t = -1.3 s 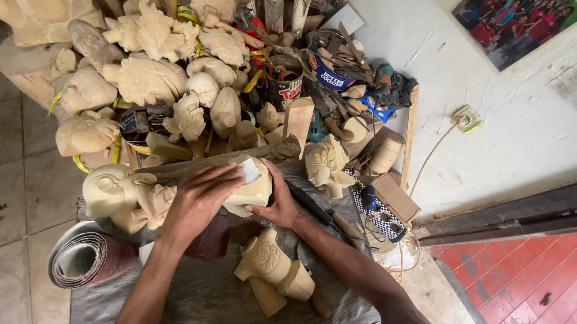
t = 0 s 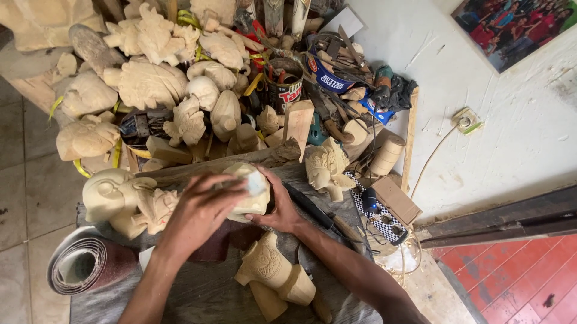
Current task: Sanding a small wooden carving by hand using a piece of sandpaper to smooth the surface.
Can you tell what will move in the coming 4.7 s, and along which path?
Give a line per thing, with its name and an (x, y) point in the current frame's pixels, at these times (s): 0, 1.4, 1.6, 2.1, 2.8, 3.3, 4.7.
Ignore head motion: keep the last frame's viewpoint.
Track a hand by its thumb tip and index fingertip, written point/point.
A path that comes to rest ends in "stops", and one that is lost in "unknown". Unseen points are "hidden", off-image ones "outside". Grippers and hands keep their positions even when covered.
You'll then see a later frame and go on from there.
pale blocky wooden carving: (247, 193) (259, 192) (257, 191) stops
small folded sandpaper piece: (254, 184) (253, 170) (261, 176) (250, 171) (254, 174) (252, 175) (241, 168)
left hand: (235, 201)/(249, 194) (240, 194)/(249, 184) (241, 199)/(256, 189) (236, 195)/(249, 185) (236, 196)/(248, 186) (238, 197)/(249, 189) (230, 190)/(239, 185)
right hand: (247, 215)/(260, 168) (261, 198)/(266, 162) (259, 198)/(263, 162) (260, 199)/(264, 161) (261, 194)/(266, 163) (253, 207)/(263, 160) (251, 208)/(262, 162)

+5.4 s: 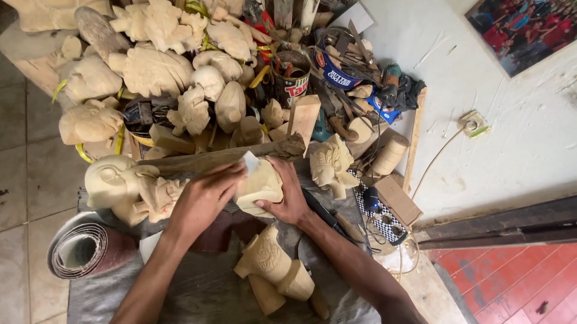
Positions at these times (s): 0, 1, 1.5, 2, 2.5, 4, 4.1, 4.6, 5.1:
small folded sandpaper piece: (250, 162) (253, 165) (258, 174) (256, 179) (253, 179) (248, 178) (251, 182) (252, 180) (242, 170)
left hand: (232, 185)/(243, 178) (236, 189)/(245, 182) (240, 195)/(250, 191) (239, 199)/(243, 199) (234, 208)/(246, 190) (231, 201)/(239, 195) (235, 206)/(243, 198) (232, 204)/(244, 191) (224, 194)/(233, 183)

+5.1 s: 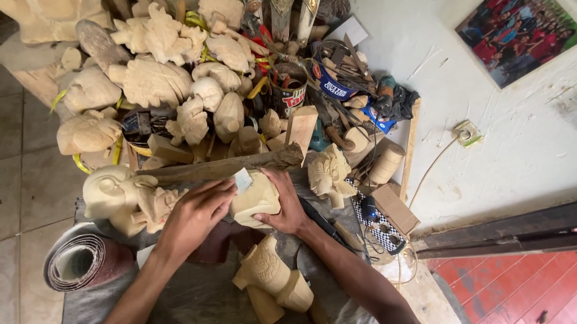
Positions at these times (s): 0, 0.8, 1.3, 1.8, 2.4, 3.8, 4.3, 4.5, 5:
left hand: (223, 204)/(232, 193) (232, 204)/(238, 199) (236, 208)/(246, 204) (233, 205)/(239, 199) (232, 203)/(241, 198) (226, 196)/(232, 191) (231, 201)/(239, 197) (232, 205)/(240, 203) (223, 193)/(227, 192)

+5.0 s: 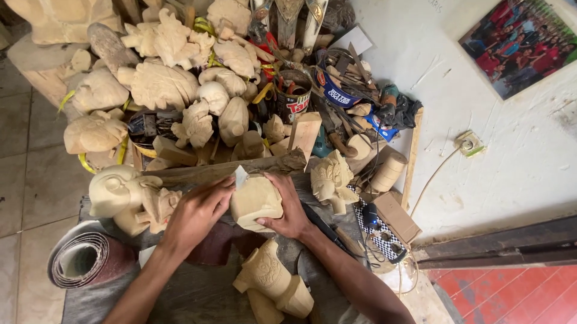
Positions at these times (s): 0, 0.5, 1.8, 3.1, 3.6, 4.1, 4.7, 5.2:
small folded sandpaper piece: (240, 176) (245, 184) (249, 183) (248, 176) (253, 189) (257, 198) (253, 194) (258, 200)
left hand: (226, 195)/(230, 194) (235, 203)/(242, 199) (234, 206)/(244, 198) (235, 194)/(245, 182) (234, 203)/(245, 198) (231, 216)/(252, 204) (231, 208)/(243, 201) (234, 212)/(251, 204)

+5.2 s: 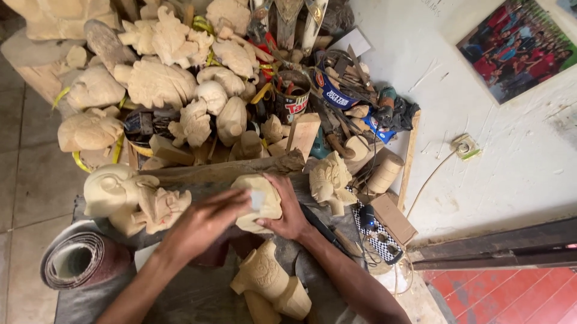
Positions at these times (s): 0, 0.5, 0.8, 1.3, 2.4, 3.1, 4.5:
small folded sandpaper piece: (257, 201) (257, 204) (253, 196) (249, 191) (255, 201) (254, 197) (241, 182)
left hand: (232, 213)/(250, 204) (233, 216)/(250, 208) (233, 208)/(245, 205) (229, 203)/(243, 197) (232, 212)/(250, 209) (231, 210)/(246, 206) (219, 197)/(229, 192)

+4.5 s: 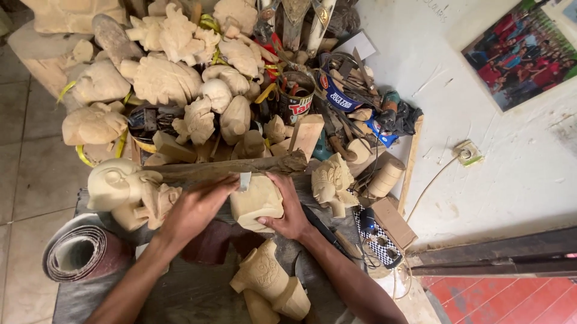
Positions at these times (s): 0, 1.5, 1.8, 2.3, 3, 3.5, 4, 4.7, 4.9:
pale blocky wooden carving: (257, 202) (256, 206) (257, 206) (261, 199) (264, 195) (264, 190) stops
small folded sandpaper piece: (244, 181) (250, 189) (249, 189) (257, 188) (269, 201) (266, 199) (271, 204) (267, 195) (264, 193)
left hand: (223, 196)/(233, 191) (236, 204)/(236, 208) (235, 204)/(244, 200) (237, 203)/(250, 196) (252, 213)/(263, 208) (248, 213)/(255, 208) (254, 215)/(263, 212) (250, 205)/(259, 199) (251, 205)/(258, 200)
right hand: (258, 220)/(267, 174) (253, 222)/(264, 176) (249, 226)/(266, 178) (252, 220)/(273, 175) (253, 218)/(282, 172) (250, 216)/(279, 171) stops

